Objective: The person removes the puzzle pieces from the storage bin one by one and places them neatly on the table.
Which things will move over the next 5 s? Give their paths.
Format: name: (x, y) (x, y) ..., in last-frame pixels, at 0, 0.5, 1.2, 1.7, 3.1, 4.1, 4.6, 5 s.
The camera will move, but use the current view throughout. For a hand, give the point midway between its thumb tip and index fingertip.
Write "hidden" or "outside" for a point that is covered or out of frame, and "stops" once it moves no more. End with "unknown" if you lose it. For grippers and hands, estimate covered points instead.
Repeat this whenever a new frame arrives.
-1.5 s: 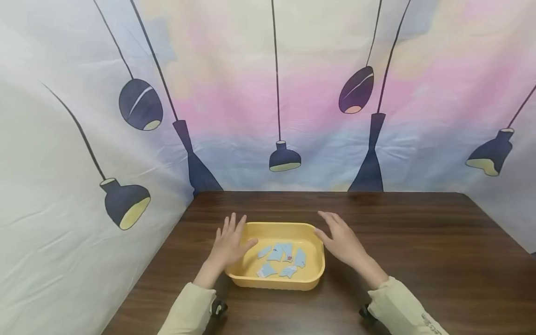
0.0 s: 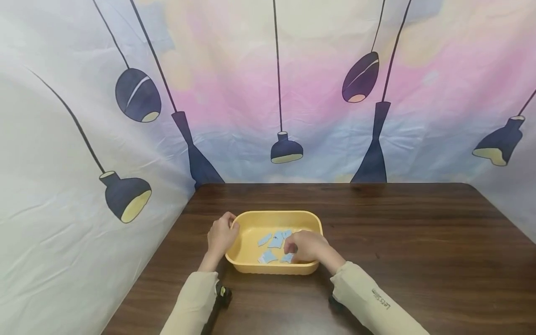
small tapered light blue puzzle piece: (287, 258) (286, 251) (303, 213) (333, 226) hidden (338, 244) stops
light blue puzzle piece with pale pink edge: (267, 257) (267, 257) (267, 257) (267, 257) (267, 257) (269, 252) (268, 250) (281, 231)
right hand: (283, 260) (282, 252) (299, 215) (330, 226) (292, 224) (264, 253) (263, 247) (276, 226)

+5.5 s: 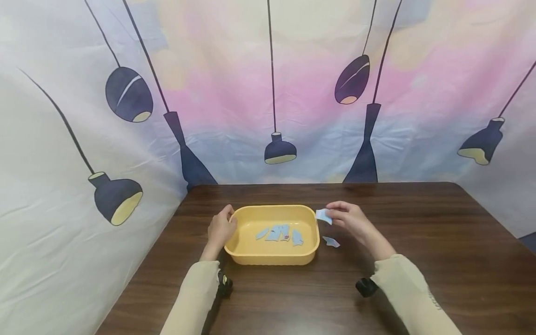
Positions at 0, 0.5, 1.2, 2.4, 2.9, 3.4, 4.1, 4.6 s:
light blue puzzle piece with pale pink edge: (324, 216) (347, 236) (349, 241) stops
jagged light blue puzzle piece: (297, 238) (297, 238) (297, 238) hidden hidden hidden hidden (284, 233)
right hand: (319, 212) (340, 230) (346, 236) (273, 233) (281, 238) (282, 242) (283, 238) (274, 229)

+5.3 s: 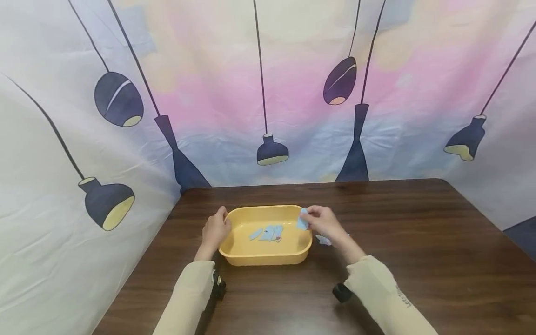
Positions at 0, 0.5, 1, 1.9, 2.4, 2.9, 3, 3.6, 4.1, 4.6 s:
jagged light blue puzzle piece: (302, 220) (358, 223) (360, 239) stops
right hand: (295, 216) (351, 220) (352, 234) (323, 216) (276, 224) (273, 230) (273, 232) (274, 233) (275, 230) (269, 219)

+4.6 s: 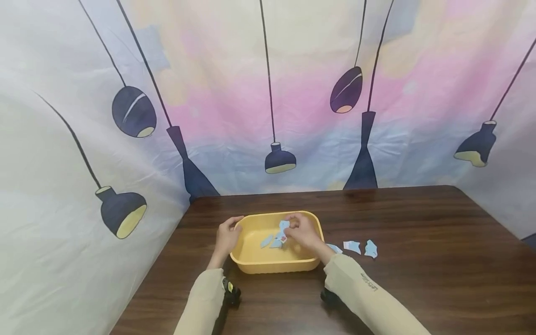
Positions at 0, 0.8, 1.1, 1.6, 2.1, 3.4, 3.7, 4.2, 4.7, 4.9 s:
light blue puzzle piece with red spot: (284, 231) (313, 218) (348, 218) (385, 241) (387, 249) stops
right hand: (278, 226) (311, 214) (347, 214) (382, 237) (386, 246) (281, 228) (273, 237) stops

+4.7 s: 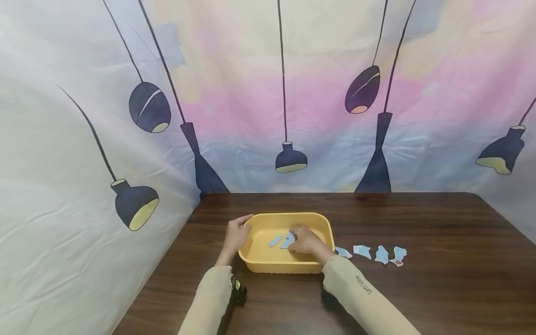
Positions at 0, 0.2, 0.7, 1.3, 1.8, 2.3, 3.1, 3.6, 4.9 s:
large light blue puzzle piece with dark dot: (288, 241) (289, 240) (287, 237) (300, 226) (338, 224) (384, 235) (419, 253) stops
right hand: (283, 240) (283, 240) (280, 233) (297, 222) (335, 222) (381, 235) (416, 248) (414, 246) (289, 229)

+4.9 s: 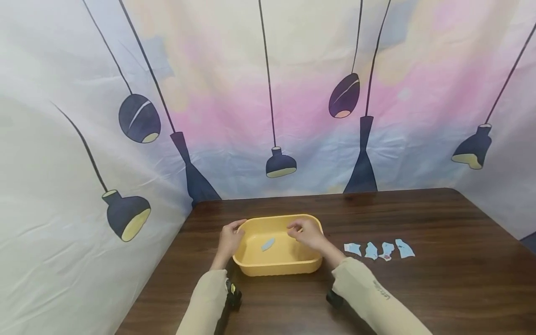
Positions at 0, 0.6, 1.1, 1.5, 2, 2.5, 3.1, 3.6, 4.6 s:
narrow light blue puzzle piece: (268, 245) (268, 245) (267, 247) (268, 250) (268, 250) (273, 239) (320, 224) (342, 254) hidden
right hand: (281, 231) (257, 244) (259, 252) (262, 254) (262, 255) (265, 243) (312, 231) (362, 238) (329, 265)

